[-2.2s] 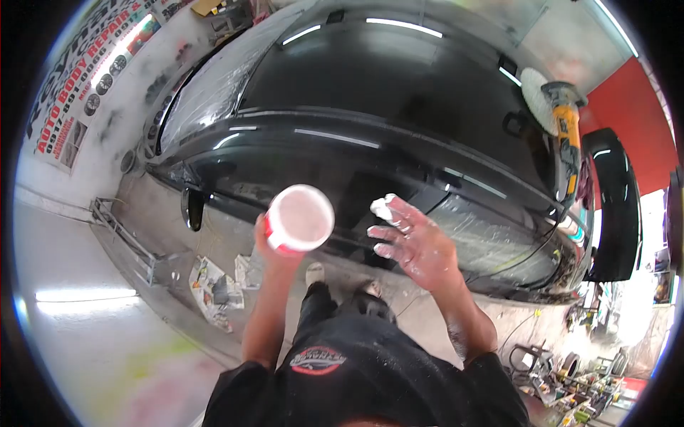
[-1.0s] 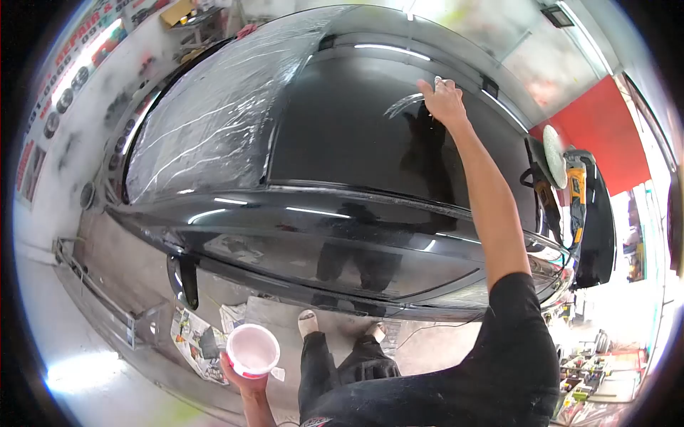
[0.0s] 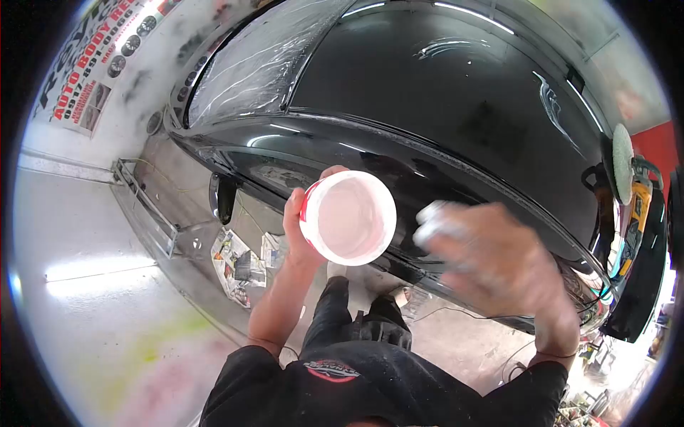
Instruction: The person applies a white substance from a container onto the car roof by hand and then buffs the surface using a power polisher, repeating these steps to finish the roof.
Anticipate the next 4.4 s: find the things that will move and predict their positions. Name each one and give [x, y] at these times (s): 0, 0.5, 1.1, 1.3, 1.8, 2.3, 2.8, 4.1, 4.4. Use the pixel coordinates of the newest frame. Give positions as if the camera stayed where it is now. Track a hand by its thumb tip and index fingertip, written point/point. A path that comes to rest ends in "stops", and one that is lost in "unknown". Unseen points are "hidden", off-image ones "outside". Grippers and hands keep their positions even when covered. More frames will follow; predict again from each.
red and white tub of polishing compound: [347, 218] [373, 234] [331, 259] [312, 276] [287, 271] [267, 269] [306, 267] [640, 262] [636, 252]
left hand: [287, 187]/[345, 170] [341, 194]/[385, 200] [293, 234]/[333, 230] [278, 259]/[311, 251] [251, 256]/[282, 247] [232, 254]/[262, 244] [284, 261]/[311, 238] [578, 274]/[582, 238] [572, 272]/[580, 236]
right hand: [444, 275]/[429, 238] [426, 239]/[402, 222] [553, 79]/[565, 77] [497, 55]/[509, 62] [483, 19]/[490, 31] [489, 47]/[508, 54] [576, 177]/[589, 186] [637, 269]/[638, 265] [634, 256]/[639, 252]

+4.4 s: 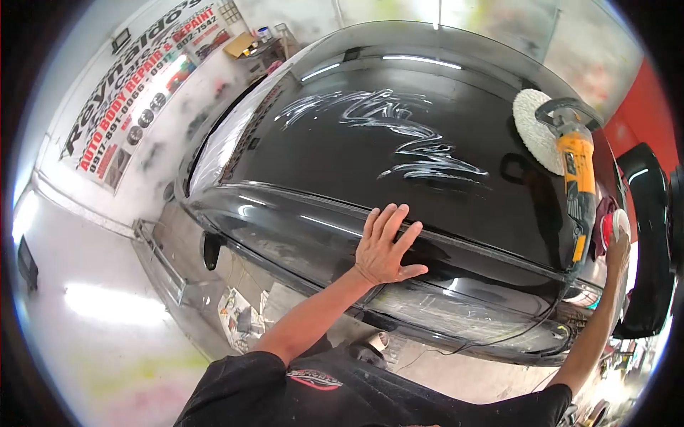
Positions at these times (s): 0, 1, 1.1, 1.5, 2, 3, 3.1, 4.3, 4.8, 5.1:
orange power polisher with wool pad: [575, 158] [575, 158] [575, 158] [575, 158] [575, 158] [529, 257] [531, 244] [249, 319] [237, 300] [199, 264]
left hand: [427, 268]/[419, 223] [427, 264]/[414, 222] [428, 266]/[415, 223] [433, 271]/[421, 228] [431, 272]/[422, 232] [533, 207]/[510, 139] [536, 197]/[518, 150] [201, 345]/[198, 334] [179, 309]/[178, 300] [152, 236]/[152, 235]
right hand: [615, 234]/[622, 226] [505, 132]/[522, 109] [557, 163]/[587, 143] [573, 230]/[608, 217] [570, 253]/[599, 239] [468, 386]/[483, 370] [463, 382]/[478, 367] [264, 260]/[266, 261] [273, 312]/[284, 304] [209, 338]/[235, 293]

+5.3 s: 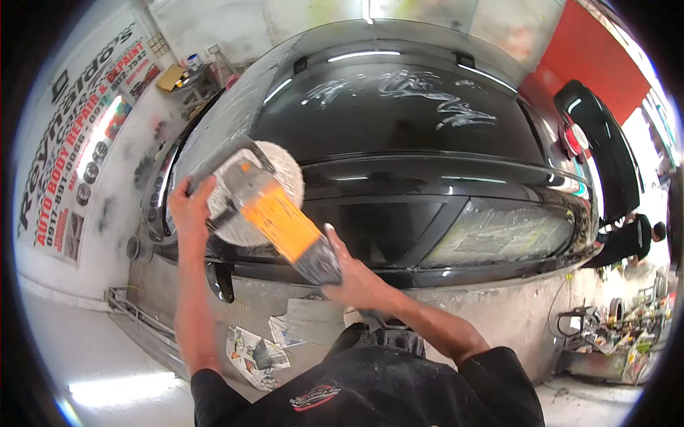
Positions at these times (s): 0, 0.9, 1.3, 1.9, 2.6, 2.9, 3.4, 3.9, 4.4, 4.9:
orange power polisher with wool pad: [273, 213] [438, 143] [511, 147] [546, 166] [408, 157] [364, 157] [506, 157] [567, 166] [556, 143] [508, 108]
left hand: [211, 179]/[206, 184] [453, 86]/[419, 64] [535, 105]/[514, 77] [568, 131]/[552, 107] [394, 100]/[364, 88] [343, 102]/[313, 97] [519, 108]/[491, 87] [574, 128]/[556, 114] [543, 104]/[534, 100] [477, 71]/[464, 73]
right hand: [327, 288]/[335, 226] [475, 224]/[476, 183] [525, 214]/[532, 188] [547, 224]/[555, 203] [440, 237]/[454, 188] [406, 235]/[413, 185] [527, 228]/[532, 193] [578, 224]/[581, 199] [577, 199]/[577, 177] [544, 163]/[542, 134]

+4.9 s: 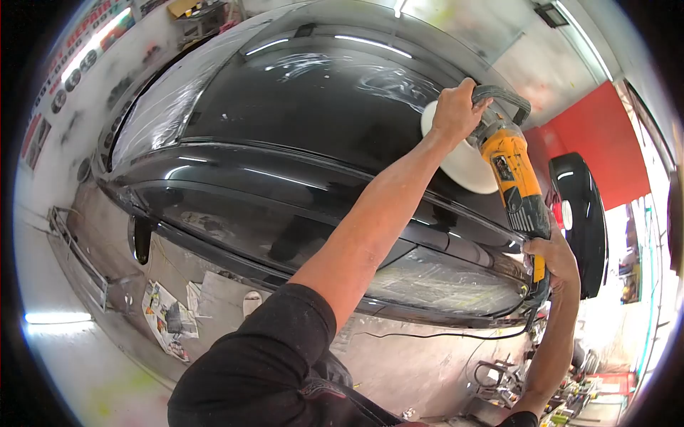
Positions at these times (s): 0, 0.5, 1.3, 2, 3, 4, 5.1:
orange power polisher with wool pad: [508, 160] [415, 87] [264, 48] [283, 75] [184, 106] [207, 104] [189, 98]
left hand: [491, 101]/[474, 97] [383, 38]/[366, 41] [237, 30]/[230, 36] [241, 51]/[234, 58] [152, 106]/[149, 115] [165, 99]/[162, 108] [152, 102]/[148, 112]
right hand: [529, 248]/[537, 208] [462, 167]/[469, 124] [293, 81]/[323, 49] [347, 131]/[362, 83] [232, 130]/[256, 77] [272, 136]/[300, 74] [243, 110]/[270, 69]

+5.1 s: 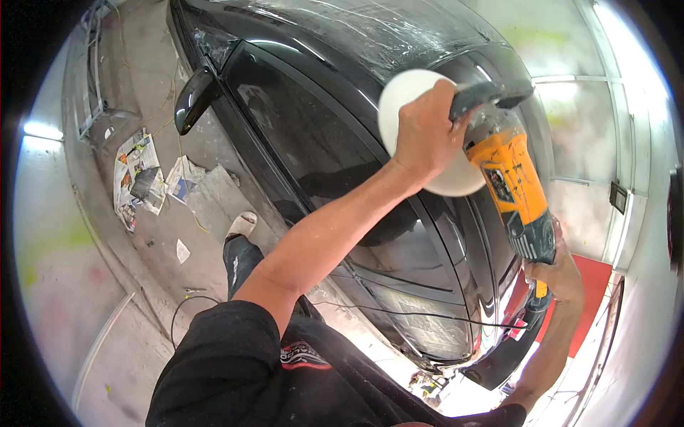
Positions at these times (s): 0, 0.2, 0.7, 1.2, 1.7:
orange power polisher with wool pad: [507, 176] [511, 261] [509, 313] [518, 246] [511, 341]
left hand: [474, 107]/[456, 101] [505, 220]/[495, 207] [517, 286]/[516, 270] [517, 183]/[501, 172] [532, 316]/[531, 308]
right hand: [530, 272]/[539, 217] [512, 332]/[528, 287] [494, 373]/[516, 336] [496, 319]/[516, 271] [480, 382]/[498, 359]

